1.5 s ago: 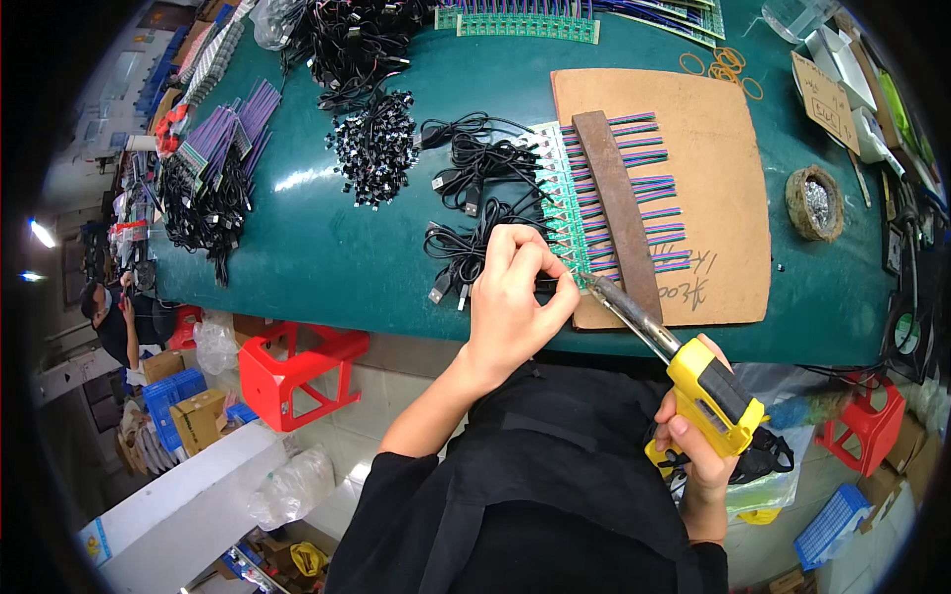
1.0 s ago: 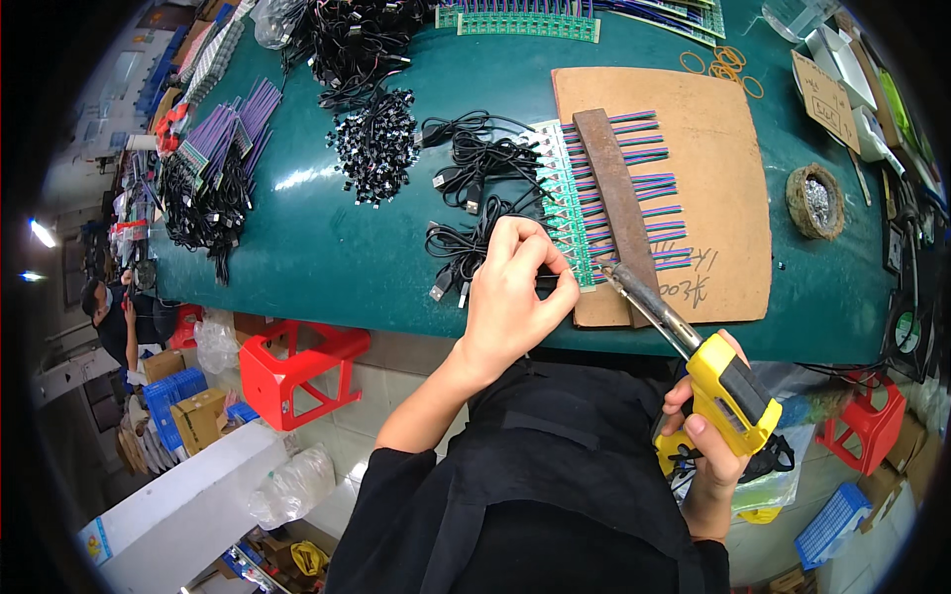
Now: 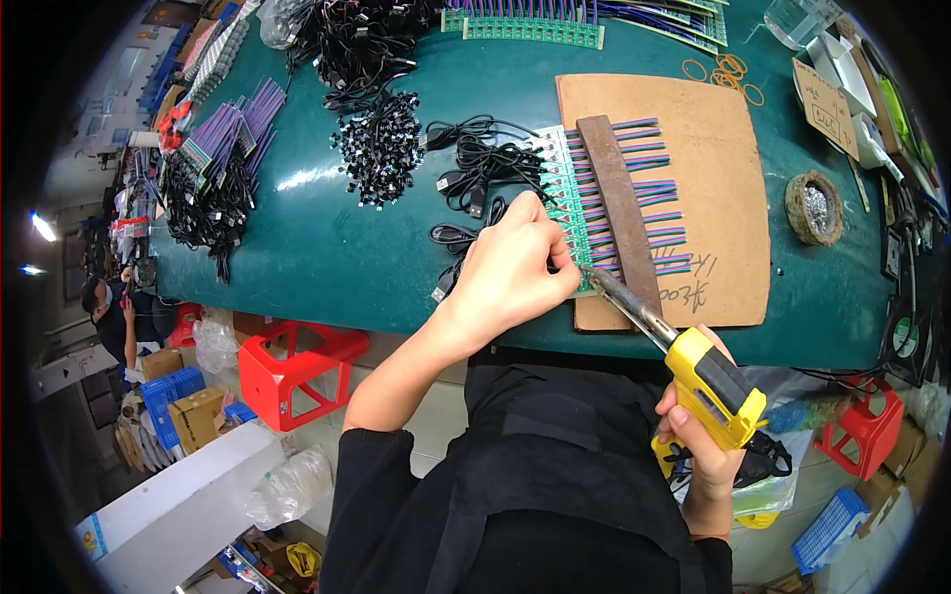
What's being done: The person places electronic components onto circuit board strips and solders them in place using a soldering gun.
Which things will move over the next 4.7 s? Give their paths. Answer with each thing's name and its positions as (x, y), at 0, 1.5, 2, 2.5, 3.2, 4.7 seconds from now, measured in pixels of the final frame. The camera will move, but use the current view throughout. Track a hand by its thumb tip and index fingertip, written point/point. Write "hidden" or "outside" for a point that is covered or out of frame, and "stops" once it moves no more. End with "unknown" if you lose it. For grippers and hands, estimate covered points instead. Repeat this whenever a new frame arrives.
yellow soldering gun: (704, 379) (744, 287) (737, 312) (739, 354) (697, 372) (714, 391)
left hand: (559, 266)/(549, 263) (284, 23)/(286, 22) (679, 346)/(675, 331) (651, 363)/(651, 354) (585, 324)/(582, 317) (567, 287)/(559, 282)
right hand: (675, 413)/(698, 336) (726, 359)/(740, 301) (692, 354)/(724, 305) (688, 363)/(757, 312) (645, 382)/(707, 320) (683, 426)/(704, 345)

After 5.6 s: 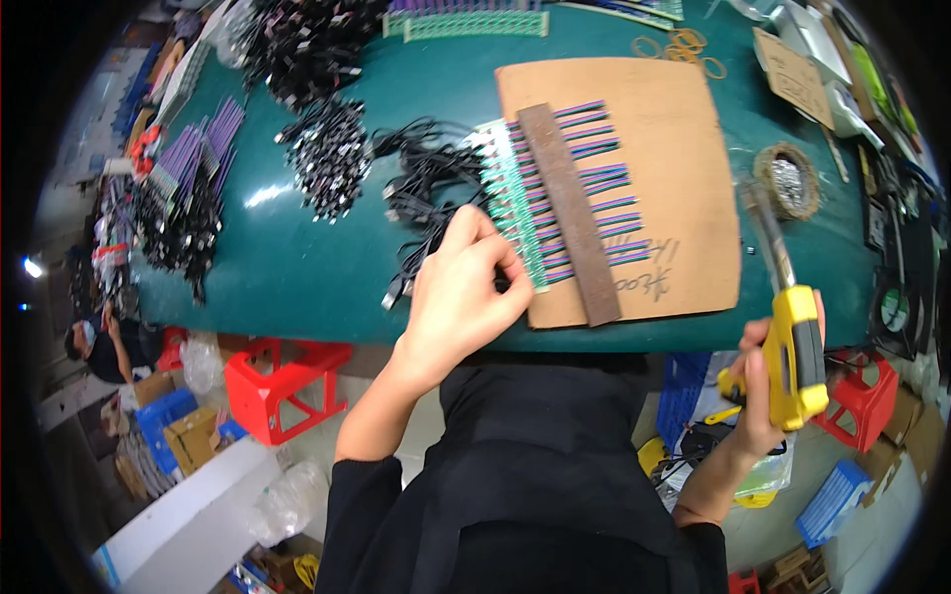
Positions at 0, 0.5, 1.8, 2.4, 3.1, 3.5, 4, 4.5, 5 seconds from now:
yellow soldering gun: (794, 342) (668, 273) (691, 201) (687, 203) (682, 204) (629, 211) (690, 187) (766, 245) (709, 264)
circuit board strip with black USB cables: (510, 205) (510, 205) (134, 202) hidden hidden hidden hidden hidden hidden
brown metal bar: (569, 212) (569, 212) (674, 157) (672, 155) (672, 159) (606, 162) (578, 208) stops
green circuit board strip with purple wires: hidden hidden hidden outside (533, 191) (537, 211) stops
left hand: (517, 277)/(504, 278) (521, 283)/(511, 281) (107, 205)/(103, 197) (473, 26)/(415, 3) (495, 119)/(484, 91) (518, 137)/(501, 114) (457, 129)/(459, 118) (319, 165)/(312, 147) (350, 94)/(313, 44)
right hand: (757, 353)/(806, 295) (649, 294)/(703, 224) (681, 227)/(719, 162) (667, 223)/(717, 161) (685, 243)/(709, 158) (634, 254)/(659, 151) (691, 237)/(708, 109) (735, 282)/(740, 212) (684, 307)/(678, 241)

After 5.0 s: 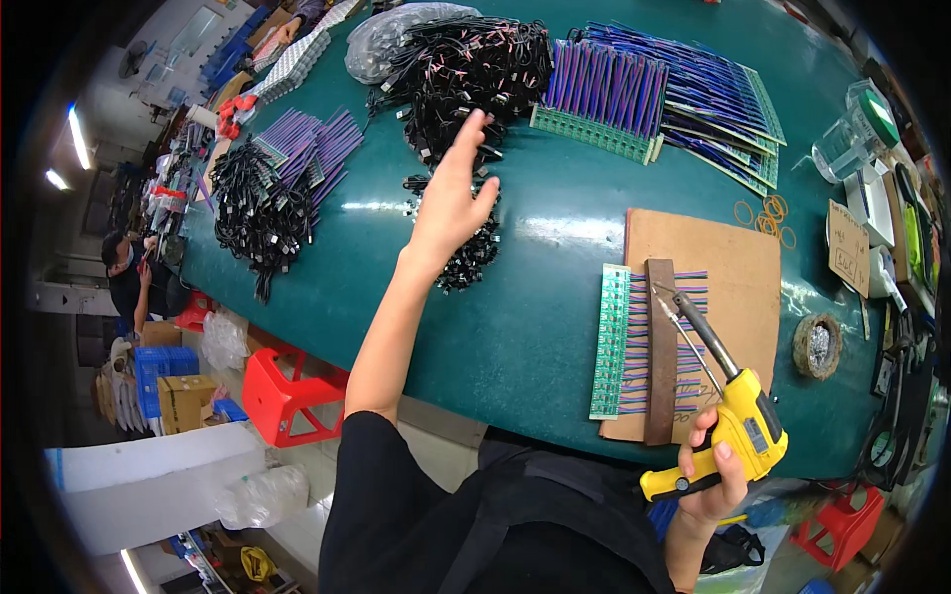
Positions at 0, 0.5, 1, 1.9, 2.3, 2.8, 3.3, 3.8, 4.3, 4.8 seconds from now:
yellow soldering gun: (746, 416) (729, 414) (720, 409) (705, 390) (695, 388) (692, 385) (692, 387) (691, 386) (694, 389) (708, 391)
small black component: hidden hidden (561, 235) (601, 265) stops
left hand: (493, 177)/(475, 114) (539, 231)/(551, 186) (553, 231)/(557, 215) (592, 262)/(596, 256) (594, 272)/(597, 259) stops
right hand: (722, 445)/(728, 392) (706, 444)/(713, 385) (700, 439)/(704, 383) (680, 416)/(689, 365) (669, 408)/(691, 355) (666, 401)/(690, 351) (667, 404)/(690, 354) (661, 406)/(687, 351) (661, 407)/(689, 351) (678, 407)/(704, 356)

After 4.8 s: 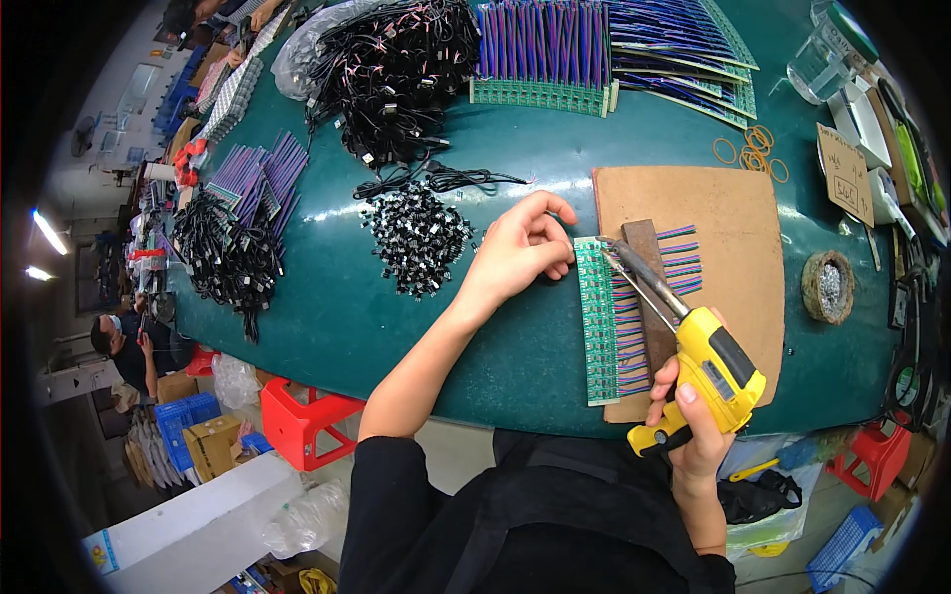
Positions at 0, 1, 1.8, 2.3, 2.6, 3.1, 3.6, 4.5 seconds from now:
small black component: hidden (526, 254) (574, 255) stops
left hand: (567, 250)/(569, 223) (517, 264)/(518, 247) (565, 255)/(562, 233) (572, 257)/(565, 236) (571, 257)/(564, 236) (571, 257)/(564, 236) (563, 251)/(555, 238) (559, 243)/(564, 242)
right hand: (682, 385)/(705, 319) (689, 396)/(707, 327) (677, 396)/(693, 327) (669, 393)/(687, 324) (671, 394)/(691, 326) (667, 397)/(689, 328) (684, 400)/(703, 331) (680, 406)/(698, 334)

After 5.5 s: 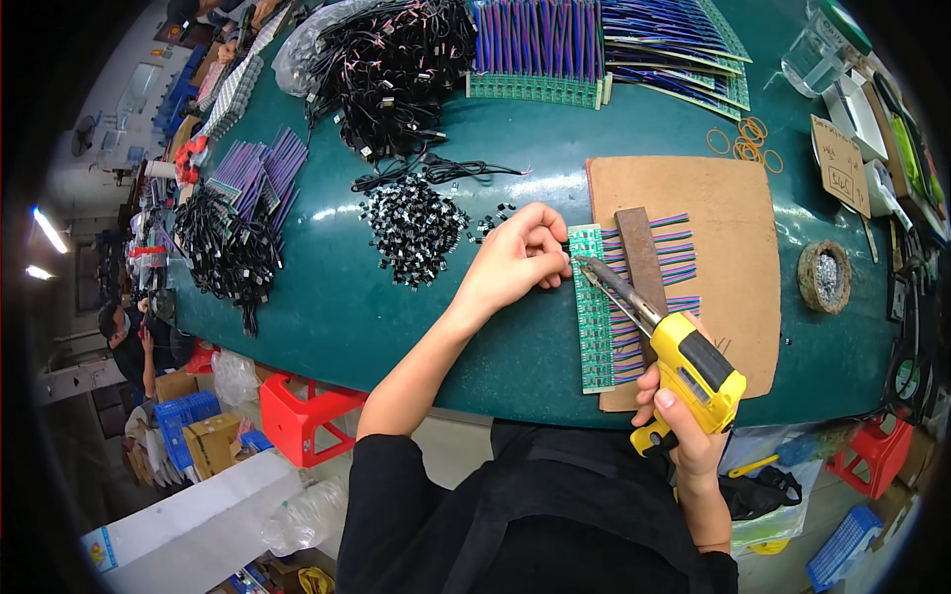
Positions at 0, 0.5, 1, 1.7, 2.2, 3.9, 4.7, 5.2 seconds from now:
yellow soldering gun: (691, 364) (691, 367) (699, 370) (714, 367) (705, 370) (697, 377) (753, 383) (802, 390)
small black component: hidden hidden hidden (518, 221) (565, 255) hidden (571, 271) (569, 269)
left hand: (564, 257)/(560, 238) (563, 255)/(560, 240) (563, 255)/(560, 240) (508, 224)/(508, 212) (560, 246)/(563, 247) unknown
right hand: (662, 390)/(684, 321) (660, 393)/(684, 324) (669, 397)/(693, 327) (686, 395)/(706, 325) (675, 401)/(692, 329) (665, 405)/(689, 338) (717, 402)/(752, 344) (784, 401)/(826, 366)

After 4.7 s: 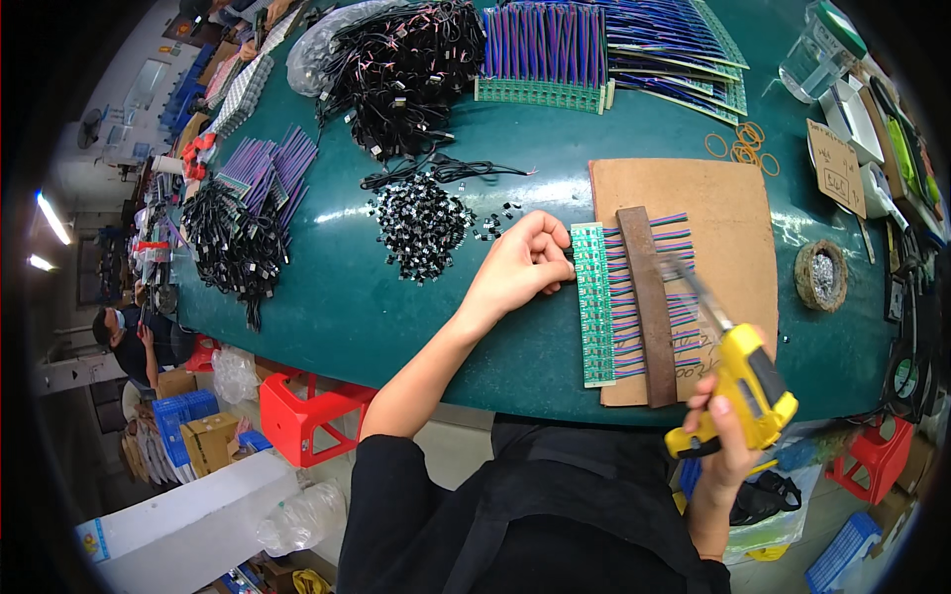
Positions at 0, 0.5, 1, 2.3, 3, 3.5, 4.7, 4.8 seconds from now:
yellow soldering gun: (752, 377) (801, 385) (780, 411) (697, 379) (707, 386) (720, 384) (695, 392) (694, 392)
small black component: hidden (522, 214) (541, 231) (576, 283) (575, 281) (574, 278) hidden hidden
small black component: hidden hidden hidden hidden hidden (514, 255) (577, 292) (577, 292)
left hand: (569, 267)/(563, 244) (516, 222)/(520, 210) (538, 221)/(535, 218) (570, 280)/(563, 253) (570, 279)/(562, 256) (502, 261)/(505, 248) (572, 290)/(559, 265) (572, 290)/(559, 264)
right hand: (717, 395)/(750, 339) (783, 398)/(823, 361) (750, 431)/(790, 366) (672, 406)/(689, 343) (675, 413)/(700, 348) (692, 413)/(714, 347) (668, 418)/(691, 352) (667, 417)/(690, 352)

